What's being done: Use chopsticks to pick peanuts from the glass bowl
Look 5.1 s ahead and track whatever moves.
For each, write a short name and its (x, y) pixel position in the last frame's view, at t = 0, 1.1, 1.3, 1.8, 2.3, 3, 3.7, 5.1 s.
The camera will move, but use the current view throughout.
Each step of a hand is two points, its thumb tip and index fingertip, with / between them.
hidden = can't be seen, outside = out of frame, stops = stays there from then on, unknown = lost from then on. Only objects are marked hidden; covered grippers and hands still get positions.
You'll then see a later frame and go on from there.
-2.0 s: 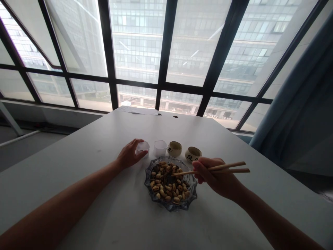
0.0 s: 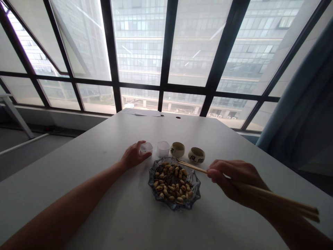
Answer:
pair of wooden chopsticks: (234, 185) (180, 163) (176, 158) (206, 176) (211, 172) (221, 176) (217, 181) (243, 183)
right hand: (206, 173)/(212, 184) (165, 158)/(170, 166) (163, 156)/(167, 162) (195, 165)/(196, 180) (199, 164)/(201, 178) (203, 171)/(207, 185) (198, 177)/(206, 191) (224, 170)/(219, 178)

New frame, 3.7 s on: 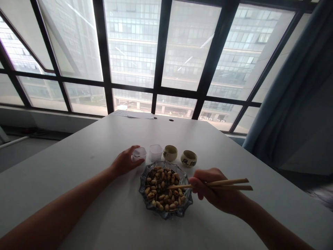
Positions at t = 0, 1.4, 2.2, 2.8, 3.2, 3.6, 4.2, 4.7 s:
pair of wooden chopsticks: (209, 185) (234, 188) (228, 159) (227, 162) (186, 167) (214, 163) (206, 170) (202, 179)
left hand: (143, 159)/(140, 148) (140, 158)/(138, 145) (157, 154)/(157, 137) (157, 155)/(165, 139) (160, 155)/(166, 139) (160, 156)/(161, 143) (144, 154)/(142, 147) (140, 155)/(135, 147)
right hand: (190, 182)/(198, 197) (215, 175)/(211, 183) (219, 147)/(213, 159) (218, 149)/(211, 160) (174, 166)/(177, 167) (200, 150)/(199, 169) (196, 159)/(194, 172) (186, 172)/(191, 187)

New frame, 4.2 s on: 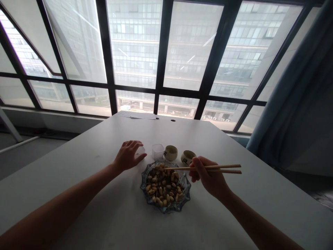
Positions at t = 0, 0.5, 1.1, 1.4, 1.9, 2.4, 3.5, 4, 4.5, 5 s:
pair of wooden chopsticks: (202, 169) (197, 177) (204, 174) (208, 174) (202, 182) (206, 161) (206, 160) stops
left hand: (145, 154)/(143, 147) (141, 155)/(137, 147) (141, 156)/(137, 145) (141, 156)/(137, 145) (141, 156)/(137, 145) (141, 156)/(137, 145) (141, 156)/(138, 145) (141, 156)/(138, 146) (138, 157)/(138, 144) (141, 156)/(133, 144)
right hand: (192, 159)/(191, 171) (182, 171)/(188, 185) (187, 170)/(193, 183) (190, 168)/(194, 182) (184, 179)/(194, 192) (200, 151)/(199, 162) (203, 148)/(202, 158) stops

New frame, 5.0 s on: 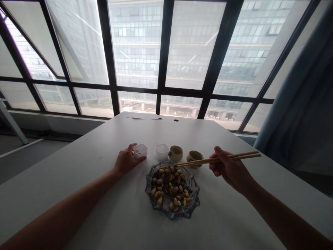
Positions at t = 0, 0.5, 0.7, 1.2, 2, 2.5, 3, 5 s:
pair of wooden chopsticks: (217, 160) (222, 158) (222, 158) (210, 168) (213, 178) (213, 171) (207, 171) (213, 178)
left hand: (144, 157)/(137, 145) (166, 154)/(163, 139) (165, 155)/(165, 139) (164, 154)/(168, 137) (165, 154)/(164, 141) (145, 152)/(141, 145) (146, 155)/(140, 143) (146, 156)/(141, 145)
right hand: (215, 148)/(210, 159) (217, 147)/(212, 158) (218, 147)/(213, 157) (198, 159)/(194, 166) (203, 161)/(207, 182) (200, 162)/(202, 178) (192, 165)/(199, 178) (196, 172)/(206, 185)

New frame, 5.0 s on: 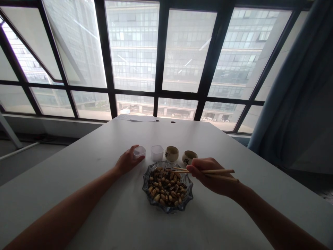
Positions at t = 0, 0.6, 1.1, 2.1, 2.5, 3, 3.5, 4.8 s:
pair of wooden chopsticks: (203, 172) (213, 174) (204, 175) (209, 156) (209, 154) (211, 153) (210, 153) (168, 160)
right hand: (187, 168)/(197, 179) (194, 168)/(202, 184) (186, 173)/(197, 182) (203, 144)/(202, 157) (206, 142)/(205, 154) (206, 140)/(208, 151) (207, 141)/(206, 152) (159, 155)/(163, 166)

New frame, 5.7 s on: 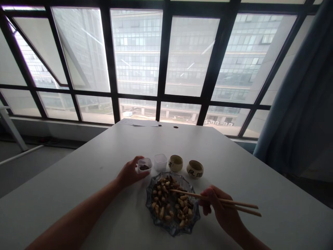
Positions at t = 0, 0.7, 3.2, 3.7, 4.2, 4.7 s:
pair of wooden chopsticks: (213, 200) (204, 201) hidden hidden hidden (214, 195)

